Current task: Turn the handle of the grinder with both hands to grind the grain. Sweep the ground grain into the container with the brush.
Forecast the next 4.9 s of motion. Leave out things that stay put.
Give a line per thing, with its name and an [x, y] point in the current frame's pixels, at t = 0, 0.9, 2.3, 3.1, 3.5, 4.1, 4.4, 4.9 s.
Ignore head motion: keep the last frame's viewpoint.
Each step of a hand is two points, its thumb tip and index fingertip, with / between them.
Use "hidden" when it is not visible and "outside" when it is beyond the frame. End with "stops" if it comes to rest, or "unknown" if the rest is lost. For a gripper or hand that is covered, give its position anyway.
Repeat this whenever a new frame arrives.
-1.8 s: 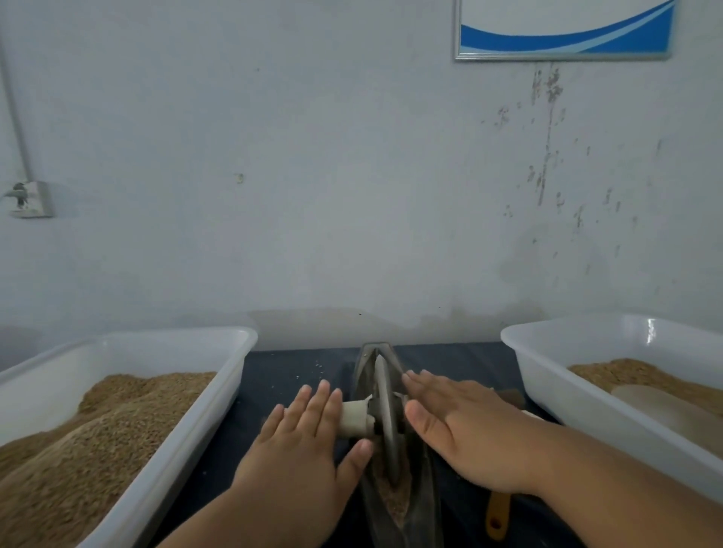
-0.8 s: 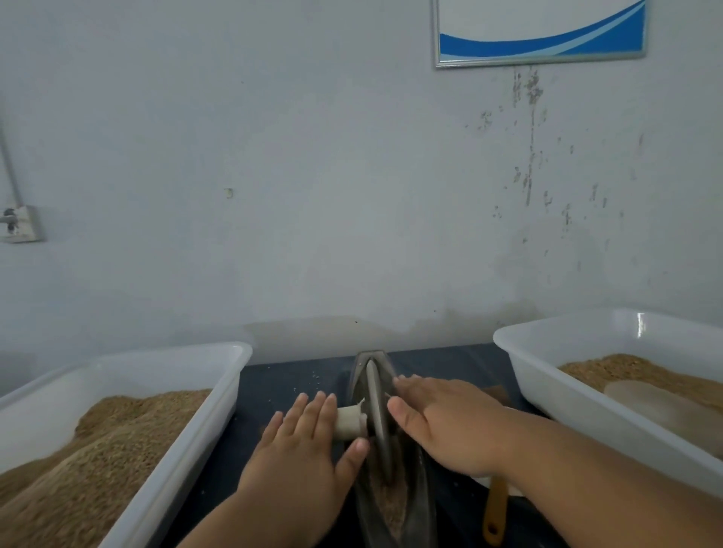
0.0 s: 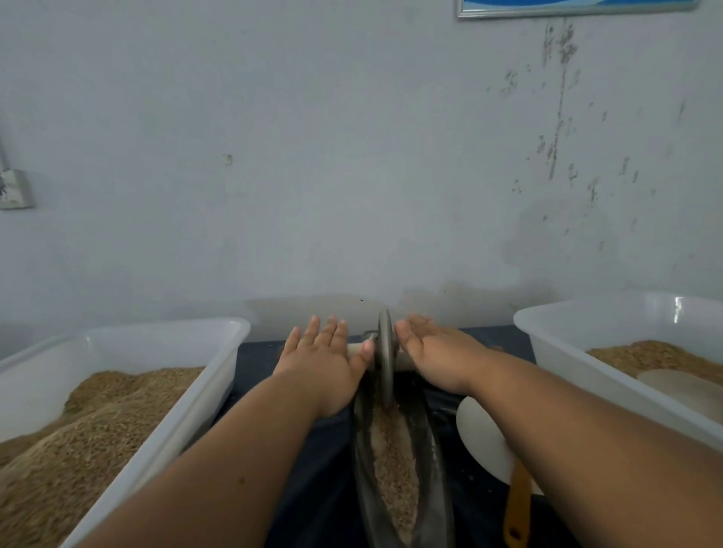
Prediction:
metal grinding wheel with wrapped handles: [385, 355] [380, 351] [390, 380] [390, 352] [387, 383] [426, 376] [479, 284] [468, 325]
boat-shaped metal grinder trough: [395, 452] [395, 452] [395, 452] [395, 452] [395, 452] [395, 452] [395, 452] [375, 451]
left hand: [366, 342]/[343, 318] [363, 338]/[336, 318] [326, 391]/[343, 333] [332, 359]/[347, 305] [320, 396]/[338, 335] [304, 464]/[291, 361] [344, 460]/[353, 416] [369, 457]/[363, 420]
right hand: [395, 326]/[397, 318] [390, 321]/[398, 302] [402, 358]/[404, 337] [400, 326]/[403, 314] [402, 376]/[403, 352] [448, 397]/[445, 376] [488, 309]/[496, 323] [477, 345]/[489, 360]

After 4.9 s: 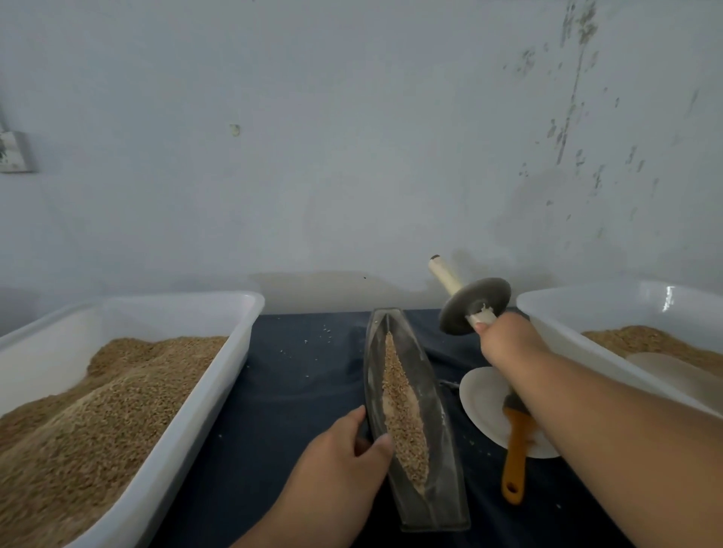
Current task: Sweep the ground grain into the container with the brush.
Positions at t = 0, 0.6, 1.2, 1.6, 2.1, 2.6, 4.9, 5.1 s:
metal grinding wheel with wrapped handles: [473, 305] [472, 309] [471, 312] [445, 290] stops
boat-shaped metal grinder trough: [407, 412] [407, 415] [407, 412] [406, 409] [407, 408] [404, 412] outside outside
orange-handled brush: [519, 429] [519, 429] [519, 429] [519, 429] [512, 438] [513, 449] [151, 196] [118, 224]
left hand: [387, 420]/[379, 389] [389, 423]/[392, 414] [406, 443]/[397, 423] [406, 444]/[407, 445] [406, 463]/[426, 441] [399, 478]/[419, 450] outside outside
right hand: [480, 324]/[490, 339] [476, 329]/[495, 334] [489, 344]/[494, 325] [555, 434]/[484, 409] [508, 426]/[475, 415] [449, 380]/[454, 389] [186, 165]/[187, 189] [170, 196]/[162, 219]

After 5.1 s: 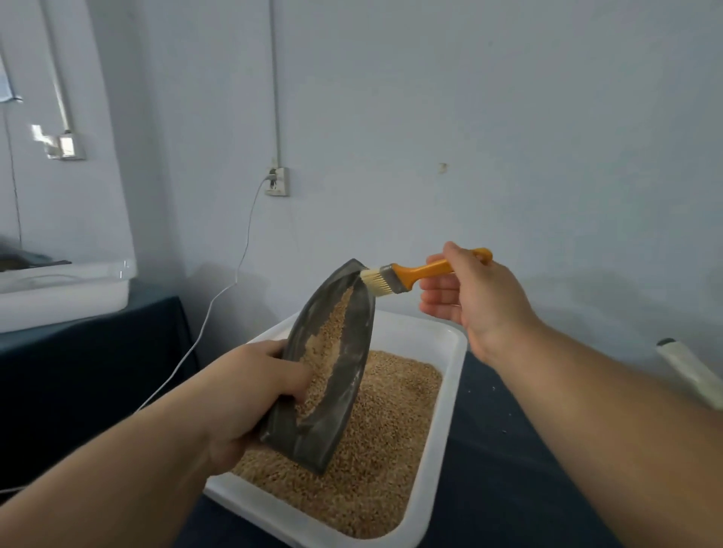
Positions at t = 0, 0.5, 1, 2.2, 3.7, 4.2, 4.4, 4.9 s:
boat-shaped metal grinder trough: [325, 362] [327, 377] [327, 377] [344, 372] [340, 362] [341, 354] stops
orange-handled brush: [418, 272] [388, 296] [382, 304] [390, 329] [385, 412] [392, 390] [421, 332] [405, 380]
left hand: [303, 399]/[314, 374] [307, 406]/[317, 367] [308, 409]/[335, 364] [328, 399]/[342, 338] [316, 402]/[329, 326] [312, 402]/[326, 319] [300, 400]/[321, 316] [311, 404]/[325, 325]
right hand: [444, 247]/[428, 264] [396, 304]/[386, 294] [396, 299]/[384, 299] [395, 326]/[380, 316] [418, 402]/[382, 395] [423, 379]/[397, 374] [449, 327]/[426, 313] [431, 351]/[410, 354]

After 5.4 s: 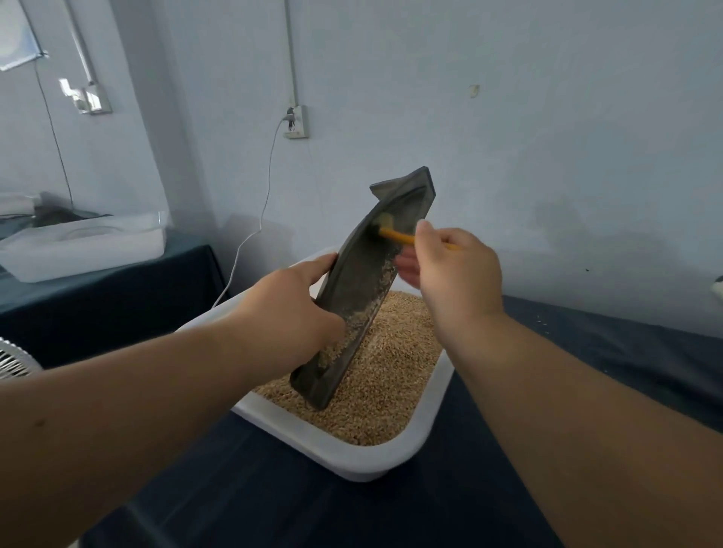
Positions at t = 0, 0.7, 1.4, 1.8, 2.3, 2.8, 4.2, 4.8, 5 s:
boat-shaped metal grinder trough: [364, 282] [349, 279] [351, 270] [352, 272] [353, 275] [347, 275] [346, 269] [342, 261] [342, 248]
orange-handled brush: [404, 238] [382, 331] [429, 325] [408, 308] [438, 257] [413, 255] [408, 318] [397, 277] [384, 321]
left hand: [335, 324]/[355, 249] [323, 306]/[329, 251] [325, 301]/[328, 236] [324, 310]/[328, 242] [319, 313]/[327, 240] [316, 313]/[322, 242] [310, 314]/[315, 241] [310, 311]/[308, 236] [313, 305]/[309, 224]
right hand: [424, 219]/[410, 243] [407, 301]/[395, 324] [458, 287]/[435, 300] [431, 309]/[415, 305] [460, 247]/[445, 244] [455, 236]/[438, 242] [428, 287]/[425, 304] [421, 262]/[414, 270] [410, 305]/[400, 310]

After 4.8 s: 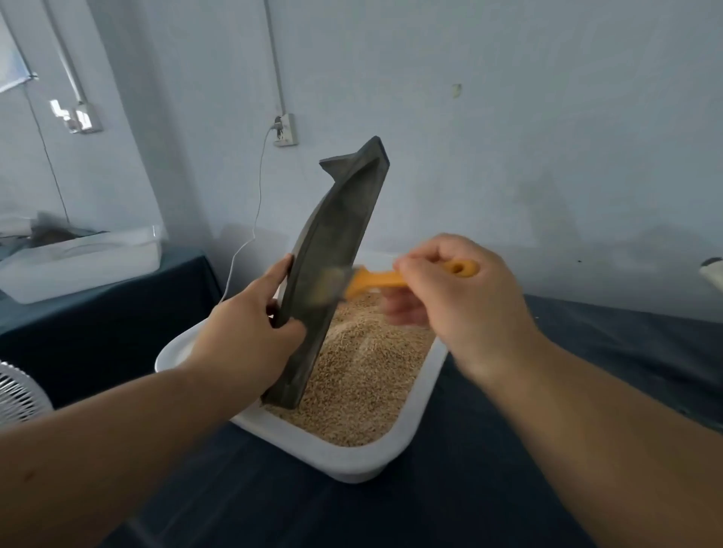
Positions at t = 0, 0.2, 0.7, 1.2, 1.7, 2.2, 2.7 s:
boat-shaped metal grinder trough: [328, 266] [326, 253] [430, 200] outside outside outside [701, 460]
orange-handled brush: [378, 279] [368, 323] [612, 251] outside outside outside outside
left hand: [298, 317]/[292, 243] [301, 311]/[291, 232] [407, 292]/[395, 184] outside [712, 511]/[705, 427] [713, 524]/[714, 457] [697, 523]/[709, 470]
right hand: [401, 263]/[394, 271] [393, 306]/[383, 312] [552, 253]/[559, 248] outside outside outside outside

